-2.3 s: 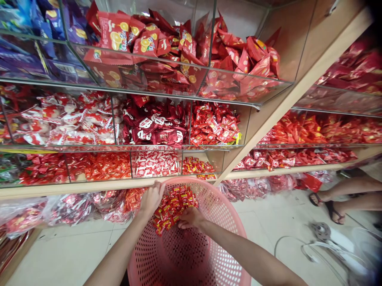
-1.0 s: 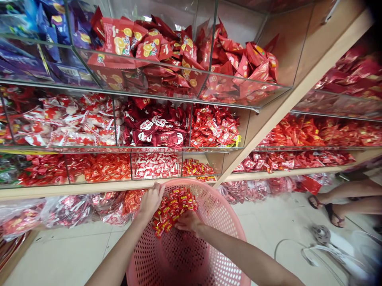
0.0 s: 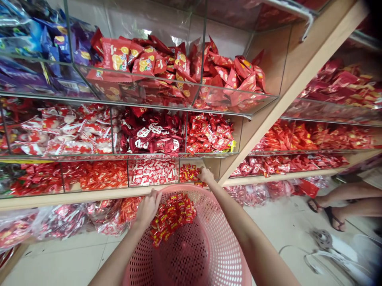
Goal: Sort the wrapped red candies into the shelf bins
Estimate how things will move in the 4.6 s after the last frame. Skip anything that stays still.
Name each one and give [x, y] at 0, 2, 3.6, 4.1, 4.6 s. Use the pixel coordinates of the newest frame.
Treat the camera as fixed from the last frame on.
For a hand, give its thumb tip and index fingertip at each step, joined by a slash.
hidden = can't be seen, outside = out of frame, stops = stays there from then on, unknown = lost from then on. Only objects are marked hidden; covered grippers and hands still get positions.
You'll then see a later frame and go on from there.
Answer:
right hand: [199, 176]/[200, 172] [196, 220]/[196, 207] [218, 203]/[220, 194] [205, 175]/[202, 173] [205, 176]/[205, 173]

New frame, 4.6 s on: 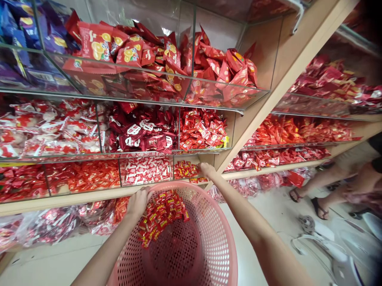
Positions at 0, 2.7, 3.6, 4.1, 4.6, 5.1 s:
red and yellow wrapped candy: hidden hidden [195, 164] [188, 201] [186, 206] [186, 205]
right hand: [200, 172]/[199, 169] [200, 170]/[197, 164] [195, 164]/[194, 158] [187, 205]/[184, 199] [187, 205]/[186, 203] [187, 207]/[187, 201]

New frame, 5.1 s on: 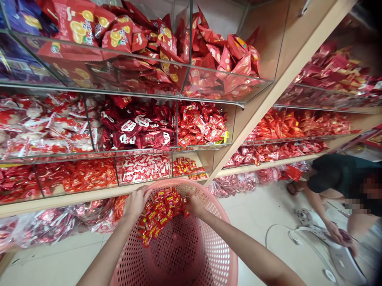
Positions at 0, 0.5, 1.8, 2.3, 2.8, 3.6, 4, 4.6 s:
right hand: [187, 204]/[187, 198] [189, 189]/[188, 187] [199, 163]/[199, 162] [187, 192]/[188, 191] [187, 197]/[184, 192] [196, 162]/[197, 161] [194, 165]/[196, 162] [193, 162]/[196, 158]

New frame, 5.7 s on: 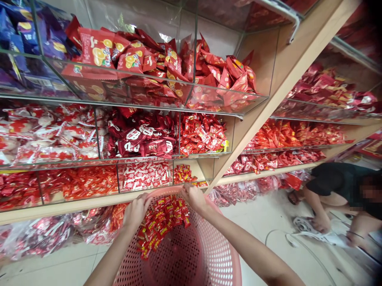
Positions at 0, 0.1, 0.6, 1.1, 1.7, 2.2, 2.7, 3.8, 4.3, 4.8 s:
red and yellow wrapped candy: hidden hidden hidden [194, 174] [189, 188] [182, 202] [180, 201] hidden hidden hidden
right hand: [183, 190]/[184, 191] [187, 178]/[187, 181] [187, 174]/[190, 172] [195, 168]/[195, 167] [189, 189]/[191, 186] [178, 204]/[184, 200] [176, 201]/[180, 198] [176, 168]/[177, 166] [184, 177]/[182, 172] [187, 174]/[183, 165]

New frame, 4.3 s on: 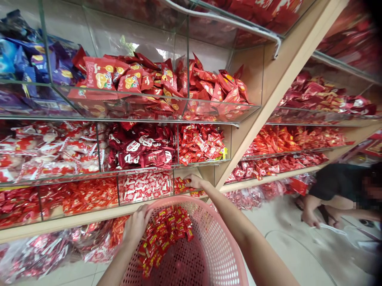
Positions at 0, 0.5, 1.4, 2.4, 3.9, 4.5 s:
pink perforated plastic basket: [180, 256] [182, 258] [181, 264] [180, 267] [180, 270] [179, 274]
red and yellow wrapped candy: [187, 182] [187, 181] [194, 177] hidden [180, 209] hidden
right hand: [186, 186]/[183, 180] [188, 183]/[183, 174] [194, 174]/[197, 168] unknown

